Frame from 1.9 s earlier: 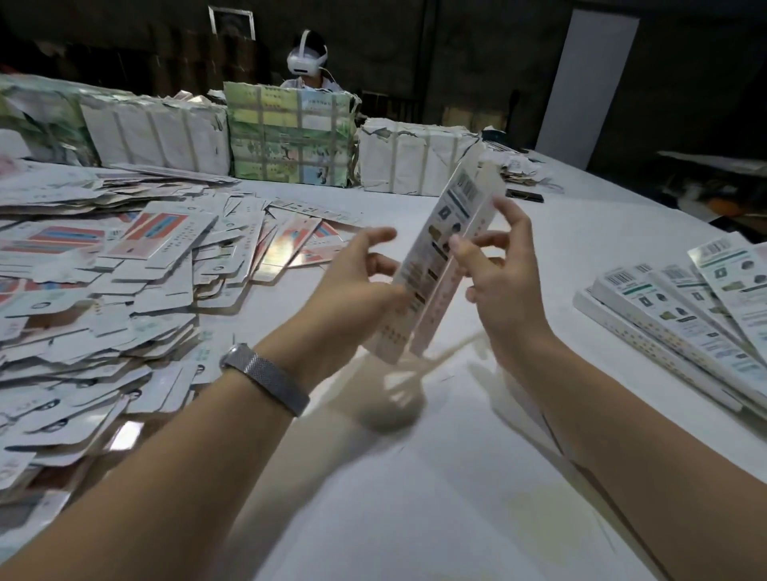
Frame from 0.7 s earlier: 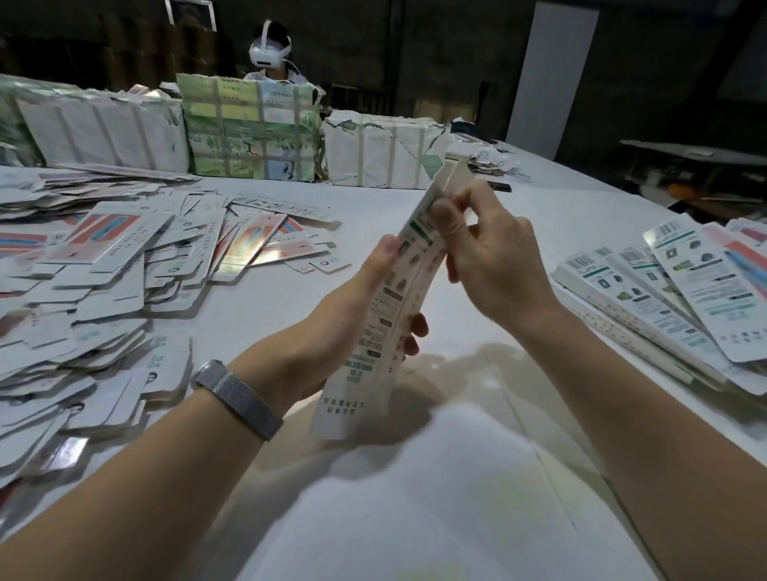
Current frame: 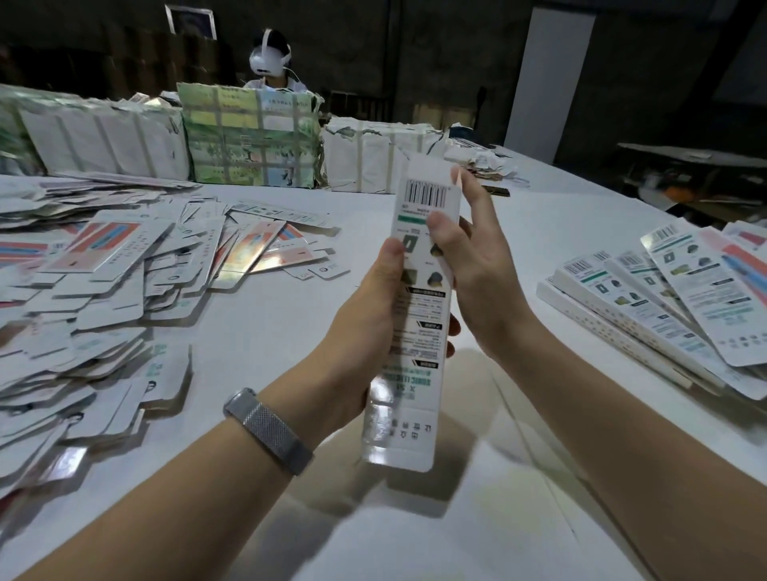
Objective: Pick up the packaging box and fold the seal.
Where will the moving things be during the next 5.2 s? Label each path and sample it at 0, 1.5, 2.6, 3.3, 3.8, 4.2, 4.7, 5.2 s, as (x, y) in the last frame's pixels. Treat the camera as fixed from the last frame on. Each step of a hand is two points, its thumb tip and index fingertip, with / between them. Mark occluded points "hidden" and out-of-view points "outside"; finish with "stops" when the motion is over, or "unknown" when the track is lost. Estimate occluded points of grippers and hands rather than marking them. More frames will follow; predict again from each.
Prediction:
white printed packaging box: (413, 317) (426, 383) (406, 378) (418, 342) (545, 336) (606, 292) (643, 313) (643, 313)
white printed packaging box: (108, 252) (108, 252) (108, 252) (108, 252) (108, 252) (108, 252) (108, 252) (140, 250)
left hand: (398, 245)/(450, 290) (417, 263)/(401, 205) (401, 252)/(403, 233) (362, 229)/(355, 210) (391, 268)/(388, 235) (367, 264)/(366, 249) (297, 292)/(287, 260) (231, 302)/(224, 273)
right hand: (432, 213)/(446, 170) (425, 222)/(435, 247) (428, 222)/(404, 238) (364, 272)/(385, 195) (496, 302)/(523, 297) (617, 287)/(608, 279) (464, 240)/(463, 238) (407, 247)/(389, 276)

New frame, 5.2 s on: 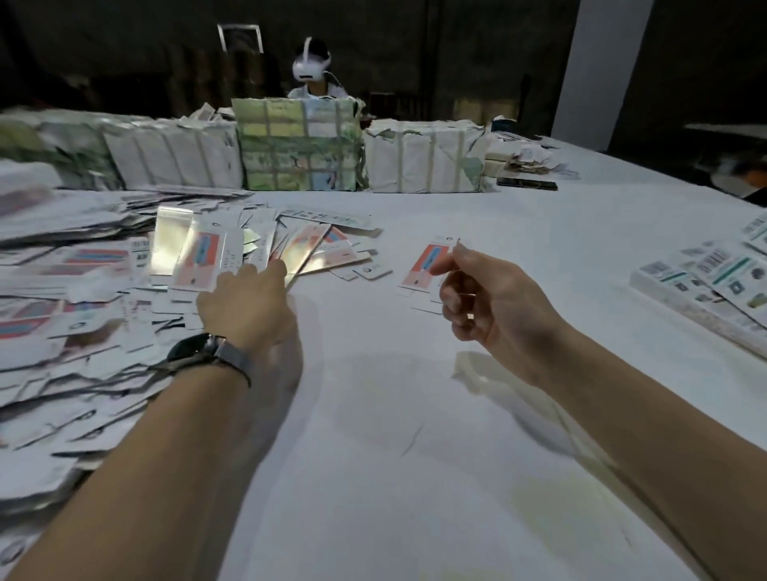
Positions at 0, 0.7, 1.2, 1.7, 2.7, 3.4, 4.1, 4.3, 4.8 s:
white printed packaging box: (206, 255) (230, 250) (468, 246) (432, 291) (438, 375) (456, 368) (453, 383) stops
left hand: (284, 302)/(277, 274) (275, 259)/(287, 241) (423, 323)/(425, 255) (409, 243)/(473, 259) (439, 254)/(465, 281) (439, 254)/(442, 239) (456, 256)/(447, 225) (468, 258)/(463, 220) (471, 259)/(460, 192)
right hand: (450, 248)/(433, 276) (436, 267)/(420, 291) (481, 233)/(509, 187) (440, 265)/(483, 186) (468, 238)/(494, 268) (469, 237)/(453, 245) (476, 233)/(466, 254) (467, 253)/(462, 243) (481, 230)/(478, 240)

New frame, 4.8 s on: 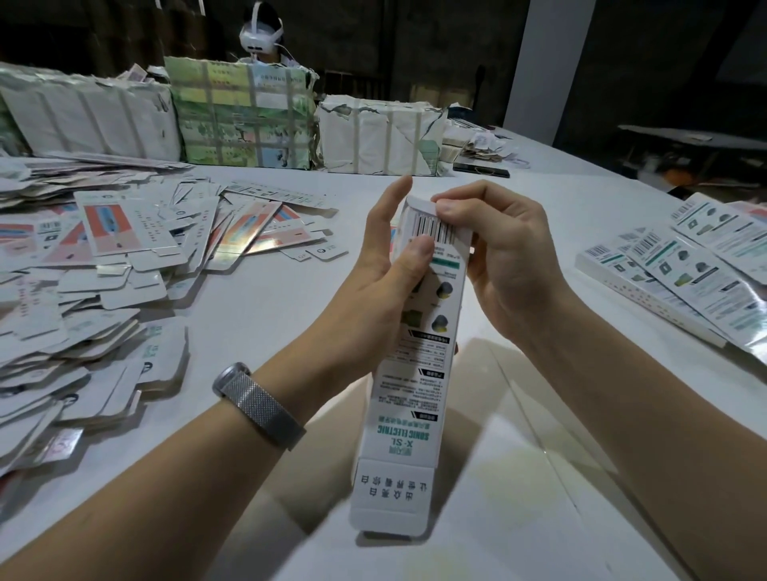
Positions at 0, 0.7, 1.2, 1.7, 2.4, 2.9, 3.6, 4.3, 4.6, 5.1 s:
white printed packaging box: (415, 359) (417, 370) (400, 353) (424, 319) (564, 293) (652, 302) stops
white printed packaging box: (122, 225) (122, 225) (122, 225) (122, 225) hidden hidden (164, 221) (406, 226) (432, 218) (401, 262)
left hand: (430, 233)/(418, 161) (440, 249)/(442, 184) (402, 220)/(419, 200) (386, 222)/(381, 178) (401, 278)/(413, 217) (366, 268)/(391, 251) (221, 288)/(215, 260) (326, 284)/(365, 266) (362, 326)/(417, 272) (399, 242)/(434, 237)
right hand: (439, 204)/(436, 214) (460, 212)/(452, 223) (447, 199)/(416, 203) (512, 146)/(436, 145) (548, 272)/(542, 259) (552, 228)/(546, 227) (366, 257)/(342, 272) (434, 209)/(455, 186) (448, 211)/(489, 143) (421, 244)/(398, 159)

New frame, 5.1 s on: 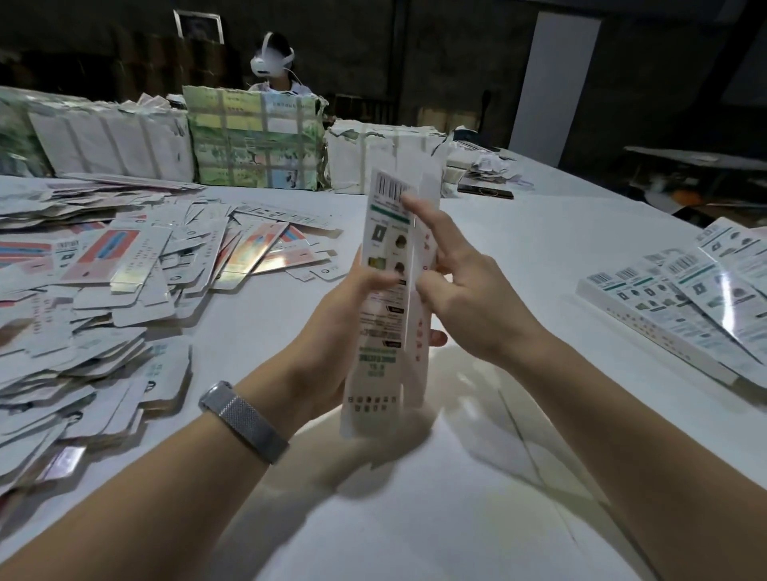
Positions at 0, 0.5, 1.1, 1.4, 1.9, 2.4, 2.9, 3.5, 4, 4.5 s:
white printed packaging box: (391, 294) (381, 326) (402, 346) (393, 362) (384, 352) (417, 379) (425, 397) (417, 402) (404, 407) (391, 411)
left hand: (397, 267)/(431, 261) (384, 245)/(449, 276) (425, 271)/(433, 249) (406, 268)/(408, 204) (379, 253)/(392, 202) (395, 259)/(399, 240) (424, 269)/(415, 209) (425, 283)/(416, 206) (430, 275)/(434, 245) (420, 278)/(437, 248)
right hand: (419, 268)/(397, 187) (408, 254)/(415, 224) (447, 213)/(474, 249) (420, 226)/(455, 238) (423, 229)/(419, 208) (427, 246)/(415, 225) (426, 229)/(427, 244) (427, 236)/(436, 248) (436, 244)/(444, 265) (444, 257)/(445, 274)

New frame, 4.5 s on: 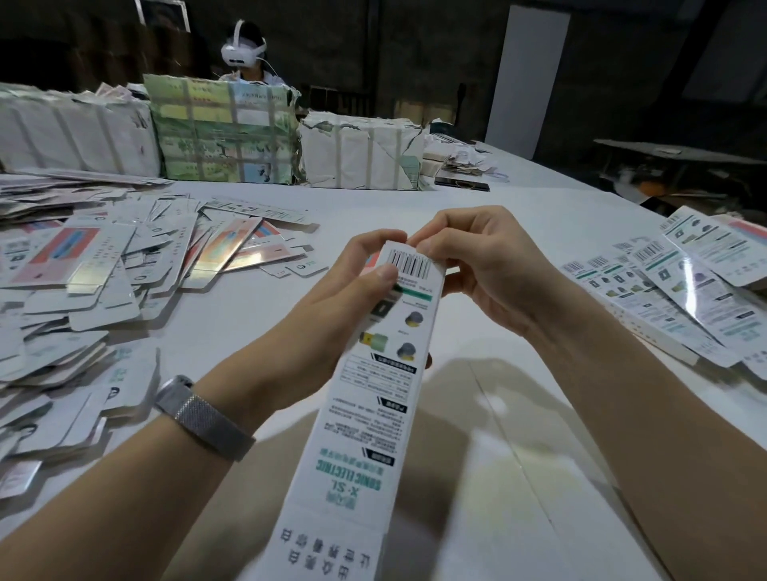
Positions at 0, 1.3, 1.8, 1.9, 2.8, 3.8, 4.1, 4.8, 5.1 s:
white printed packaging box: (367, 407) (413, 333) (560, 320) (567, 294) (622, 303) stops
white printed packaging box: (74, 256) (74, 256) (74, 256) (74, 256) (74, 256) (155, 244) (367, 250) (374, 354) (375, 368)
left hand: (394, 271)/(412, 240) (334, 207)/(345, 199) (365, 261)/(386, 250) (364, 262)/(385, 256) (233, 305)/(213, 270) (219, 279)/(233, 239) (334, 276)/(314, 211) (386, 261)/(415, 256) (370, 249)/(399, 258)
right hand: (419, 249)/(421, 266) (349, 284)/(357, 209) (540, 290)/(535, 275) (570, 283)/(558, 270) (410, 214)/(387, 229) (367, 272)/(341, 287) (409, 227)/(426, 186) (390, 242)/(391, 232) (387, 238)/(402, 252)

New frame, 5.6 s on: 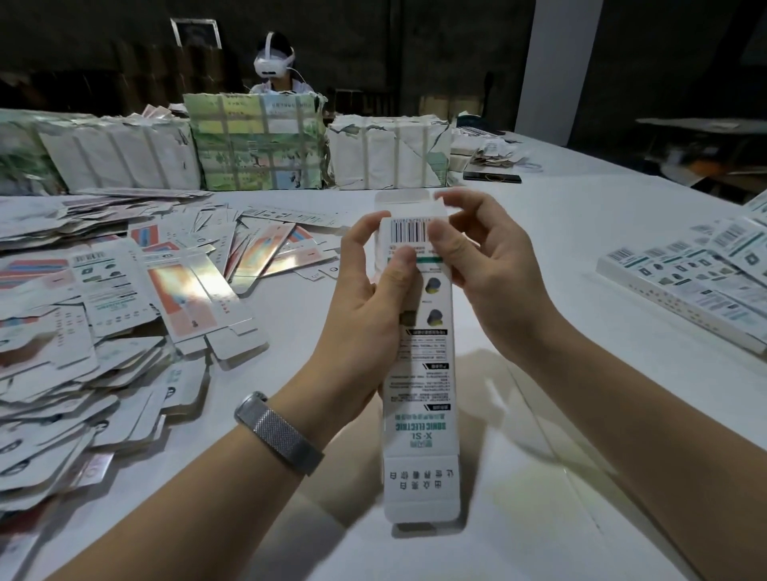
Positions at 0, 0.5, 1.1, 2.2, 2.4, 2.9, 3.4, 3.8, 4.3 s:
white printed packaging box: (418, 359) (430, 374) (433, 388) (424, 329) (461, 329) (620, 287) (618, 298) stops
white printed packaging box: (195, 297) (195, 297) (195, 297) (195, 297) (195, 297) (195, 297) (195, 297) (158, 279) (323, 255)
left hand: (408, 246)/(402, 218) (422, 256)/(412, 214) (442, 265)/(423, 201) (375, 253)/(376, 190) (405, 231)/(405, 182) (382, 250)/(408, 257) (329, 282)/(331, 263) (245, 314)/(227, 284) (326, 271)/(325, 196)
right hand: (433, 222)/(435, 199) (441, 233)/(446, 195) (447, 218)/(439, 237) (385, 262)/(401, 198) (415, 260)/(422, 183) (615, 270)/(613, 265) (421, 245)/(408, 239) (382, 294)/(358, 289) (417, 249)/(412, 219)

